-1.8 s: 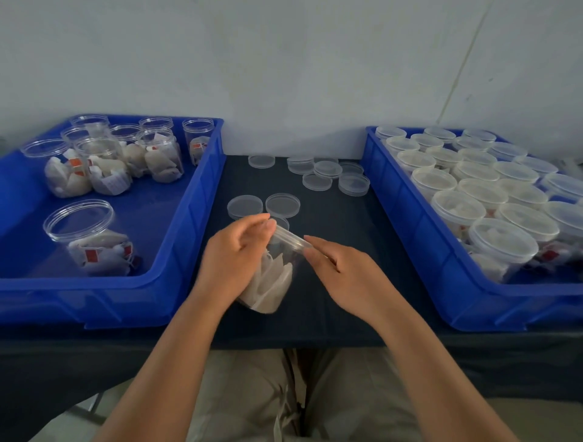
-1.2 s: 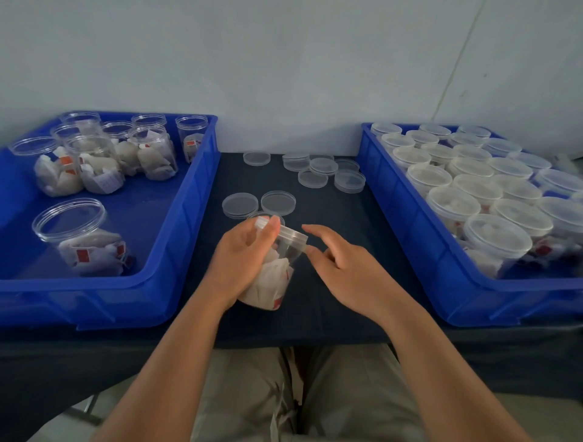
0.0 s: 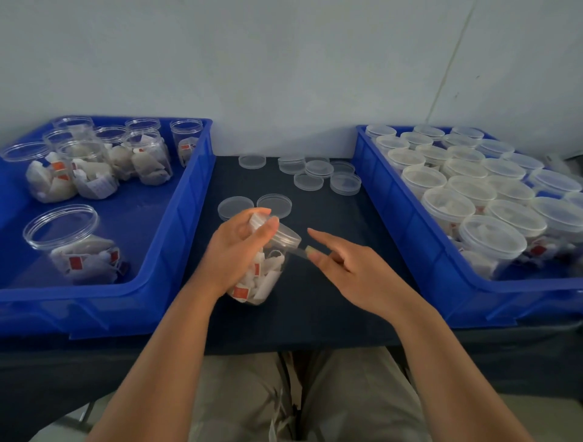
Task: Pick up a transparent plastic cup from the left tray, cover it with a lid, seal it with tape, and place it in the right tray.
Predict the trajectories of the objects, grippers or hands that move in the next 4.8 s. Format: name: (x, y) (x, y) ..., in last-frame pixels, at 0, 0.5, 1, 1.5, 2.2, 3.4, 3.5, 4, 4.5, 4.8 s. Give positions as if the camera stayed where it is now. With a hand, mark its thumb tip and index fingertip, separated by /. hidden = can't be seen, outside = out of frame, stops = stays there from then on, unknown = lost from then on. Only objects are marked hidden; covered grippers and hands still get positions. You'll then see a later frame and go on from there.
clear plastic cup of sachets with lid: (262, 264) (269, 269) (264, 261) (273, 269) (271, 263) (248, 251) (252, 252) (254, 258) (259, 260) (261, 264)
roll of clear yellowish tape: (335, 266) (330, 266) (325, 266) (334, 263) hidden (358, 258) (347, 261) (342, 264) stops
left hand: (278, 215)/(278, 212) (268, 222)/(262, 213) (287, 223)/(264, 209) (280, 218)/(280, 231) (310, 243)/(280, 205) (274, 230)/(244, 199) (277, 232)/(247, 202) (252, 219)/(249, 207) (242, 215)/(263, 209) (240, 220)/(256, 213)
right hand: (311, 252)/(305, 224) (298, 248)/(295, 227) (304, 251)/(295, 230) (309, 252)/(305, 235) (304, 260)/(298, 265) (331, 290)/(314, 253) (320, 271)/(308, 241) (251, 258)/(288, 201) (267, 231)/(271, 215) (288, 226)/(273, 222)

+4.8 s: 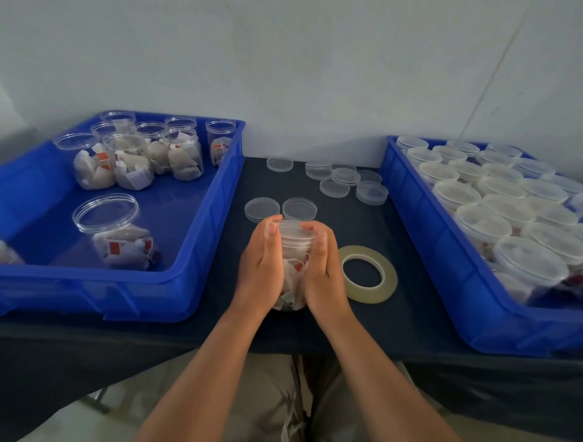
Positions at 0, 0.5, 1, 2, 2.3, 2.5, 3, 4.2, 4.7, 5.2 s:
clear plastic cup of sachets with lid: (291, 266) (297, 271) outside outside outside outside stops
clear plastic cup of sachets: (117, 233) (117, 233) (117, 233) (117, 233) (117, 233) (117, 233) (117, 233) (169, 171) (308, 251) (316, 256)
left hand: (272, 221)/(287, 215) (265, 226)/(288, 216) (316, 231)/(324, 225) (329, 249)/(337, 248) (365, 244)/(376, 245) (361, 243)/(375, 246) (306, 239)/(311, 242) (171, 166)/(202, 112) (336, 266)/(360, 241) (293, 232)/(268, 211)
right hand: (318, 231)/(302, 226) (307, 238)/(304, 229) (460, 208)/(493, 152) (565, 288)/outside (567, 290)/outside (564, 240)/outside (311, 269)/(321, 288) (307, 266)/(317, 285) (299, 283)/(328, 227) (294, 283)/(326, 239)

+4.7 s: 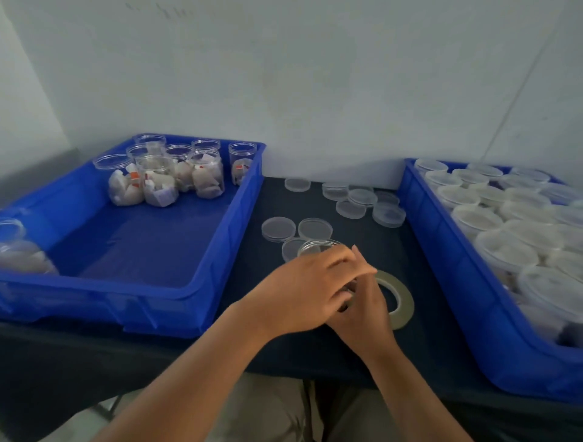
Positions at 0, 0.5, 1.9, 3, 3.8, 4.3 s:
clear plastic cup of sachets: (321, 273) (333, 276) hidden hidden (342, 292) (312, 287)
round translucent plastic lid: (298, 250) (300, 247) (336, 264) (344, 271) (338, 273) (310, 260)
left hand: (349, 290)/(373, 266) (307, 252)/(283, 231) (363, 278)/(343, 258) (367, 270)/(345, 260) (362, 280)/(344, 246) (340, 281)/(329, 246)
right hand: (311, 305)/(342, 249) (306, 304)/(339, 262) (313, 304)/(320, 283) (311, 313)/(320, 277) (304, 311)/(327, 268) (338, 339)/(350, 262)

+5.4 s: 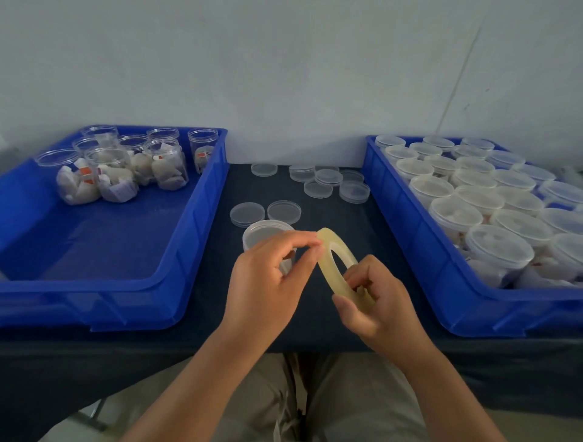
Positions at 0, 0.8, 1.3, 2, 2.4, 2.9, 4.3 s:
clear plastic cup of sachets: (270, 255) (270, 255) (272, 274) (266, 271) (262, 274) (267, 275) (264, 270)
round translucent plastic lid: (269, 236) (269, 236) (282, 240) (273, 237) (277, 242) (279, 242) (268, 239)
left hand: (316, 246)/(316, 235) (282, 253)/(233, 218) (278, 235)/(266, 205) (269, 235)/(269, 217) (263, 226)/(278, 217) (277, 231)/(269, 213) (297, 252)/(254, 218)
right hand: (332, 299)/(343, 287) (323, 265)/(318, 276) (303, 253)/(301, 274) (298, 259)/(287, 263) (309, 252)/(301, 257) (303, 250)/(298, 254) (294, 258)/(293, 238)

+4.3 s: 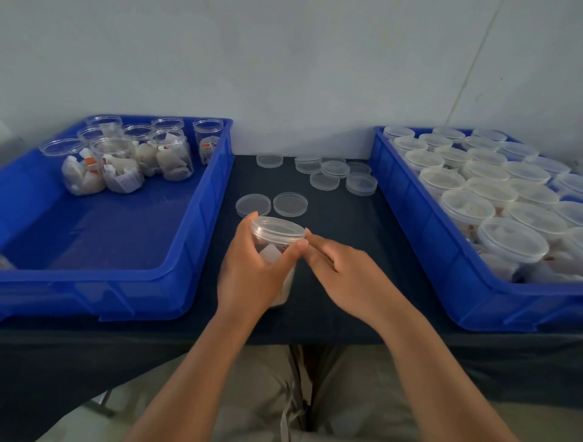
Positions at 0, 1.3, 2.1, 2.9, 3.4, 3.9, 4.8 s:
clear plastic cup of sachets: (275, 261) (281, 257) (282, 260) (274, 264) (282, 257) (283, 250) (275, 250)
round translucent plastic lid: (278, 230) (292, 226) (287, 230) (292, 232) (288, 228) (293, 222) (276, 220)
left hand: (307, 243)/(261, 210) (301, 232)/(278, 202) (318, 235)/(275, 207) (272, 217)/(291, 222) (319, 237)/(277, 205) (309, 218)/(287, 200) (302, 234)/(264, 201)
right hand: (302, 249)/(300, 229) (316, 248)/(314, 224) (307, 246)/(308, 220) (310, 245)/(304, 233) (307, 250)/(317, 224) (311, 250)/(311, 270) (310, 262)/(310, 236)

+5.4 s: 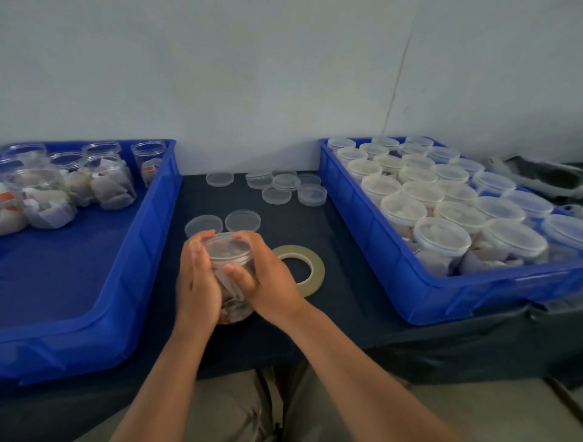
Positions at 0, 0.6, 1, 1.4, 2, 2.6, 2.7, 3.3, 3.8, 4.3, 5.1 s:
clear plastic cup of sachets: (230, 277) (228, 288) (281, 200) (378, 129) (347, 126) stops
round translucent plastic lid: (227, 248) (223, 266) (295, 169) (383, 94) (349, 101) (349, 104) (349, 104) (349, 104) hidden hidden hidden
left hand: (194, 238)/(216, 229) (190, 258)/(211, 240) (169, 252)/(203, 252) (188, 261)/(220, 279) (238, 259)/(243, 268) (276, 223)/(278, 226) (276, 222)/(277, 225) (244, 244)/(254, 249) (74, 203)/(71, 200) unknown
right hand: (225, 260)/(235, 238) (210, 305)/(224, 238) (270, 206)/(299, 146) (363, 111)/(396, 99) (335, 127)/(365, 99) (341, 110)/(387, 93) (340, 92)/(380, 79) (256, 261)/(255, 278) (257, 290)/(249, 283) unknown

